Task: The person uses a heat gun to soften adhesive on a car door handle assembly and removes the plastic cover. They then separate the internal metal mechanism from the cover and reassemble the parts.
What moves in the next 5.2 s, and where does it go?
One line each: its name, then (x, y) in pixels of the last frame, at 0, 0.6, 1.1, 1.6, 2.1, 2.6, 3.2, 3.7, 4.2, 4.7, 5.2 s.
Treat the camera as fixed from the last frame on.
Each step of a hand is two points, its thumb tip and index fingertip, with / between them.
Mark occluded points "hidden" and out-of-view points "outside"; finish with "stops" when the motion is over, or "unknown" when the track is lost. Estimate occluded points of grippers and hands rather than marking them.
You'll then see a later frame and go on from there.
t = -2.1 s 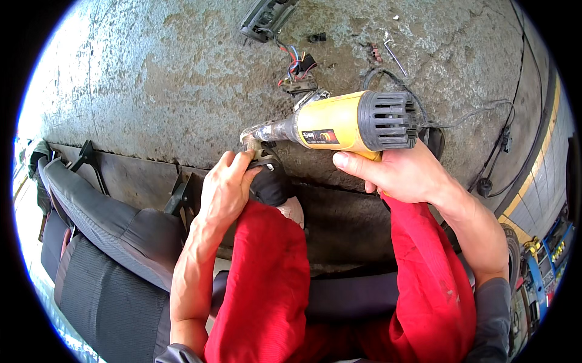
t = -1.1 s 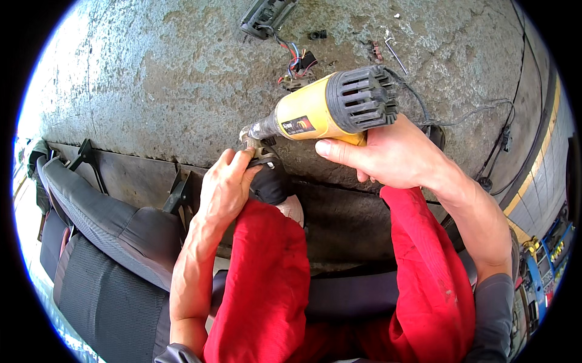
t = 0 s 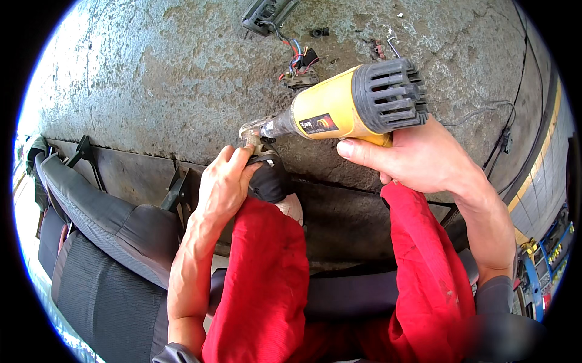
yellow heat gun: (336, 107) (368, 73) (255, 51) (231, 62) (229, 71) (229, 72) (249, 63) (263, 65) (265, 65) (264, 66) (262, 57)
right hand: (345, 150)/(344, 136) (358, 118)/(343, 107) (262, 62)/(307, 93) (258, 84)/(327, 107) (241, 94)/(309, 100) (238, 101)/(301, 107) (279, 74)/(344, 106) (279, 94)/(327, 103) (280, 96)/(328, 104) (278, 96)/(318, 98) (271, 88)/(306, 89)

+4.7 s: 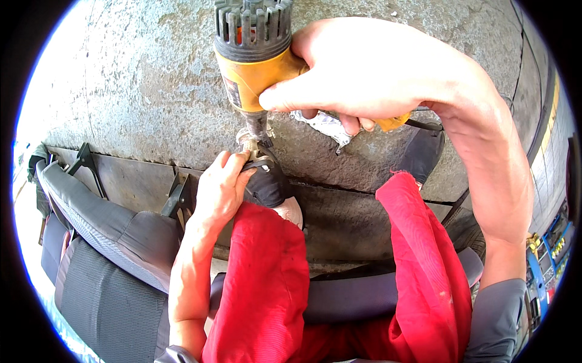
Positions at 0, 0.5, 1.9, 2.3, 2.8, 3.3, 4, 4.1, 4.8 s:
yellow heat gun: (255, 73) (253, 63) (248, 61) (444, 6) (524, 104) (494, 56) (478, 47) stops
right hand: (268, 102)/(311, 102) (262, 95)/(298, 93) (240, 95)/(285, 88) (474, 26)/(429, 28) (525, 116)/(511, 100) (490, 55)/(479, 59) (471, 47)/(464, 56) stops

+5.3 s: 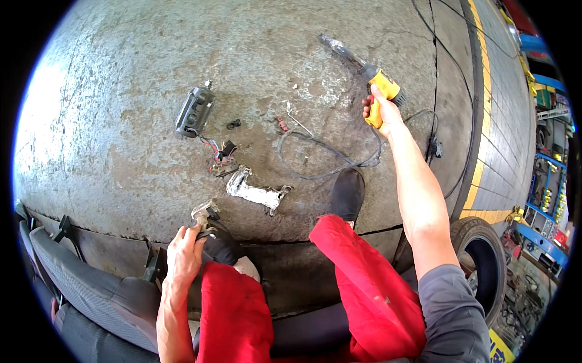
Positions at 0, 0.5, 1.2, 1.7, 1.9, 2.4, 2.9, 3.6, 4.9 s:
beige and black handle shell half: (202, 222) (202, 222) (202, 222) (202, 222) (203, 222) (202, 222) (203, 221) (203, 222) (261, 253)
right hand: (373, 85)/(370, 98) (382, 86)/(374, 100) (391, 83)/(381, 98) (392, 83)/(382, 98) (393, 84)/(382, 97) (394, 85)/(384, 97) (395, 85)/(388, 93) (395, 84)/(397, 93) (291, 228)/(274, 200)

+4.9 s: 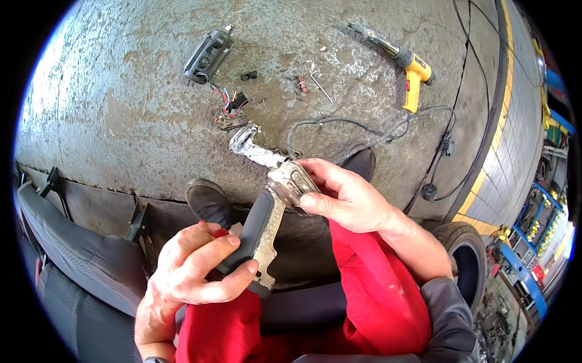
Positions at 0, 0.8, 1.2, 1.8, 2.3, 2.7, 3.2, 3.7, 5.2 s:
beige and black handle shell half: (265, 223) (265, 178) (265, 186) (264, 220) (264, 233) (263, 234) (260, 236) (259, 233) (177, 198)
left hand: (228, 253)/(253, 267) (217, 191)/(217, 165) (225, 203)/(217, 169) (255, 236)/(216, 218) (251, 246)/(219, 232) (244, 242)/(211, 230) (240, 244)/(207, 230) (241, 244)/(206, 229) (166, 204)/(172, 178)
right hand: (304, 199)/(286, 164) (305, 210)/(321, 168) (304, 210)/(319, 181) (317, 224)/(319, 220) (318, 233)/(326, 241) (314, 237)/(318, 243) (311, 235)/(314, 245) (310, 234)/(311, 241) (267, 176)/(271, 148)

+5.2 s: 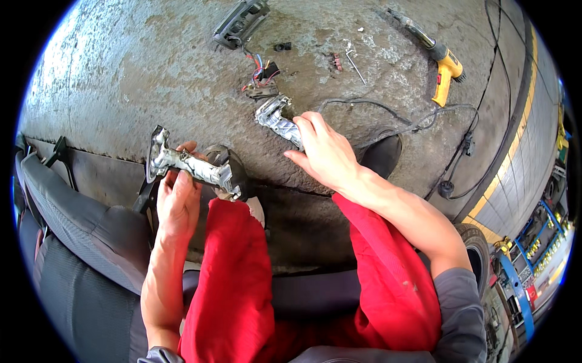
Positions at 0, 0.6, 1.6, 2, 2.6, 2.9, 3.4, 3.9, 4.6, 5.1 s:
beige and black handle shell half: (194, 167) (194, 168) (245, 154) (243, 163) (210, 141) (211, 130) (205, 106) (282, 129) (276, 123) (267, 124)
beige and black handle shell half: (286, 128) (294, 146) (356, 140) (351, 149) (322, 153) (309, 142) (282, 122) (322, 90) (325, 85) (342, 74)
left hand: (182, 173)/(190, 146) (178, 170)/(197, 144) (269, 153)/(276, 102) (300, 210)/(284, 96) (285, 188)/(277, 90) (285, 162)/(282, 84) (239, 105)/(261, 81) (245, 103)/(288, 84) (220, 78)/(287, 80) (203, 77)/(283, 78)
right hand: (292, 152)/(300, 123) (299, 157)/(281, 130) (336, 174)/(344, 106) (328, 192)/(347, 115) (319, 235)/(327, 115) (306, 217)/(324, 113) (364, 164)/(356, 96) (375, 148)/(357, 105) (388, 144)/(354, 107) (410, 123)/(358, 107)

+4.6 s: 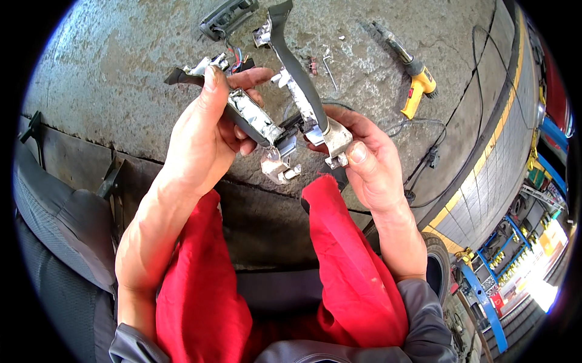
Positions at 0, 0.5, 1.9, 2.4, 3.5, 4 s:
beige and black handle shell half: (247, 116) (239, 116) (232, 117) (242, 117) (196, 110) (196, 168)
beige and black handle shell half: (300, 83) (317, 75) (358, 74) (327, 83) (255, 134) (262, 173)
left hand: (202, 65)/(264, 76) (185, 63)/(260, 74) (178, 66)/(255, 71) (205, 92)/(259, 76) (244, 159)/(251, 80) (259, 230)/(262, 138)
right hand: (354, 145)/(323, 109) (376, 127)/(328, 109) (402, 107)/(337, 99) (339, 165)/(334, 106) (311, 189)/(329, 112) (315, 193)/(337, 112)

